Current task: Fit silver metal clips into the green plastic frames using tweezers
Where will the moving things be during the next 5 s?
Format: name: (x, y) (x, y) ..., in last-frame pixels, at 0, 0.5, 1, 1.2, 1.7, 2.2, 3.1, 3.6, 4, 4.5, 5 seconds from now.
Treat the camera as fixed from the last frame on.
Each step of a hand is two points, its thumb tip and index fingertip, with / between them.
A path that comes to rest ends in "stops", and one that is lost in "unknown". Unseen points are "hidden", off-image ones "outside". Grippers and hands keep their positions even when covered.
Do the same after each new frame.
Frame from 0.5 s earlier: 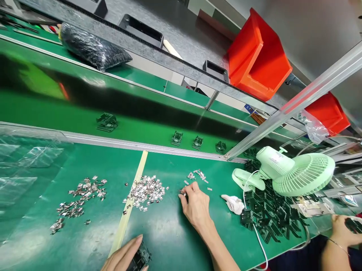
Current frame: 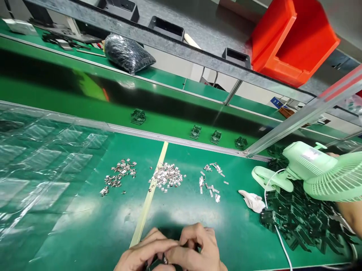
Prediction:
green plastic frame: hidden hidden (147, 260) (147, 265) (145, 261) (148, 253) (151, 237) (149, 229) (149, 229) (153, 241) (157, 244)
thin dark tweezers: (193, 197) (185, 216) (173, 243) (174, 245) (171, 248) hidden hidden (169, 236) (163, 261) (171, 227) (173, 229)
long silver metal clip: (192, 205) (179, 252) (164, 249) (164, 252) (160, 249) (154, 252) (155, 227) (155, 225) stops
small square silver metal clip: hidden hidden hidden hidden hidden hidden (164, 189) (155, 249) (161, 241) (167, 234) (169, 232)
right hand: (171, 256)/(167, 256) (177, 250)/(178, 264) (169, 242)/(174, 255) (169, 247)/(177, 259) (167, 247)/(166, 252) (167, 257)/(156, 258) (169, 189)/(167, 189) (147, 248)/(161, 257) outside (172, 234)/(168, 237) (174, 234)/(170, 238)

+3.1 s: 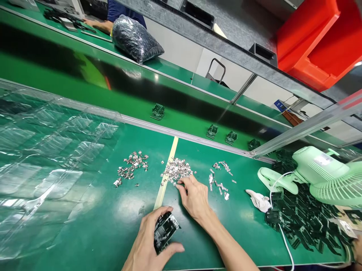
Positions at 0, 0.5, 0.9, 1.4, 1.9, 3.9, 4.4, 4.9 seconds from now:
green plastic frame: (166, 230) (169, 223) (169, 223) (171, 235) (176, 238) (185, 219) stops
thin dark tweezers: hidden (190, 231) (185, 255) (188, 222) (189, 224) hidden hidden (195, 234)
long silver metal clip: (175, 222) (181, 221) (187, 219) stops
small square silver metal clip: (176, 184) (178, 244) (181, 236) (184, 228) (185, 227) hidden hidden hidden
small silver metal clip: hidden hidden hidden hidden hidden (144, 218) (164, 247) (191, 245)
right hand: (180, 185)/(178, 185) (172, 242)/(183, 251) outside (189, 229)/(185, 232) (191, 228)/(187, 232) (155, 238)/(152, 245) (159, 256)/(162, 258) (191, 247)/(192, 254)

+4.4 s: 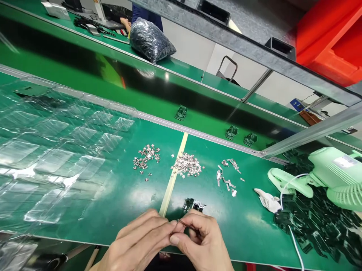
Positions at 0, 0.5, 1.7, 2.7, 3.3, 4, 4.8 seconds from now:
green plastic frame: (193, 207) (193, 207) (199, 223) (202, 225) (203, 226) (204, 228) (204, 229)
thin dark tweezers: hidden (203, 223) (210, 219) (213, 220) (213, 223) (215, 225) (215, 225)
small silver metal clip: (175, 229) (199, 232) (203, 215) hidden hidden hidden hidden
right hand: (170, 236)/(173, 238) (199, 234)/(200, 240) (207, 215)/(203, 222) (207, 216)/(205, 223) (207, 219)/(204, 223) (208, 221)/(206, 227) (209, 221)/(207, 228)

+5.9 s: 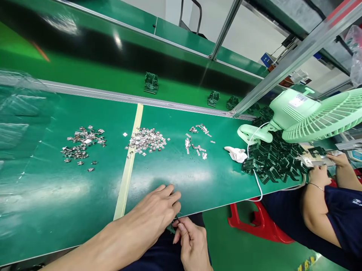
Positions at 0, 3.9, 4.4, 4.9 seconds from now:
green plastic frame: (173, 225) (106, 64) stops
thin dark tweezers: (180, 221) (205, 166) (193, 179) (175, 197)
long silver metal clip: hidden (195, 163) (182, 181) (160, 210)
right hand: (180, 221)/(170, 227) (195, 165)/(193, 170) unknown

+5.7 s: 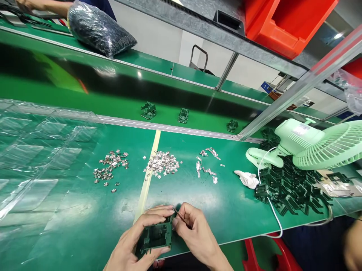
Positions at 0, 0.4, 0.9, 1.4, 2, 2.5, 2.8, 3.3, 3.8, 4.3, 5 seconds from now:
green plastic frame: (157, 235) (156, 229) (156, 229) (153, 222) (148, 217) (152, 214) (152, 227) (160, 232) (164, 223) (167, 219) (167, 219)
thin dark tweezers: (181, 217) (184, 215) (184, 195) (184, 181) (181, 187) (169, 239) (179, 213) (179, 217) (182, 214) (188, 226) (170, 266)
long silver metal clip: (173, 223) (169, 225) (167, 229) (162, 214) (157, 208) (157, 209) (160, 212) (165, 211) (170, 210) stops
small square silver metal clip: hidden hidden hidden hidden (169, 196) (158, 261) (169, 218) (170, 220) hidden hidden hidden
small silver metal clip: hidden hidden hidden hidden hidden hidden hidden hidden hidden (120, 195) (157, 227)
left hand: (165, 241)/(164, 222) (157, 232)/(153, 218) (153, 225)/(157, 213) (161, 219)/(153, 216) (157, 224)/(152, 200) (151, 252)/(152, 261) (165, 237)/(160, 201) (168, 239)/(166, 210) (170, 238)/(166, 205) (119, 192)/(120, 201) (157, 228)/(160, 239)
right hand: (171, 219)/(182, 225) (188, 220)/(176, 225) (179, 233)/(167, 225) (182, 180)/(178, 182) (171, 188)/(172, 195) (149, 265)/(163, 256) (173, 216)/(172, 222) (176, 220)/(173, 226) (181, 214)/(179, 219) (181, 218)/(177, 222) (170, 238)/(165, 244)

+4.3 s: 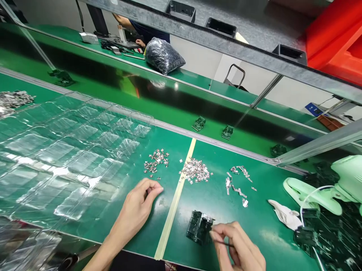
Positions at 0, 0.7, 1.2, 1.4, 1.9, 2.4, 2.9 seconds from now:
green plastic frame: (200, 227) (200, 227) (203, 233) (203, 235) (203, 236) (208, 242) (211, 263)
thin dark tweezers: (223, 242) outside (218, 230) (216, 230) (217, 231) (221, 235) outside
small silver metal clip: (162, 189) (191, 231) (210, 226) (207, 225) hidden hidden hidden
left hand: (163, 187)/(160, 194) (192, 232)/(191, 245) (200, 226)/(211, 208) (200, 227)/(212, 208) (202, 228)/(208, 212) (202, 234)/(218, 210) (192, 257)/(218, 248)
right hand: (216, 231)/(212, 234) (203, 248)/(198, 252) (215, 228)/(214, 237) (211, 226)/(210, 234) (212, 228)/(210, 235) (213, 233)/(216, 243) outside

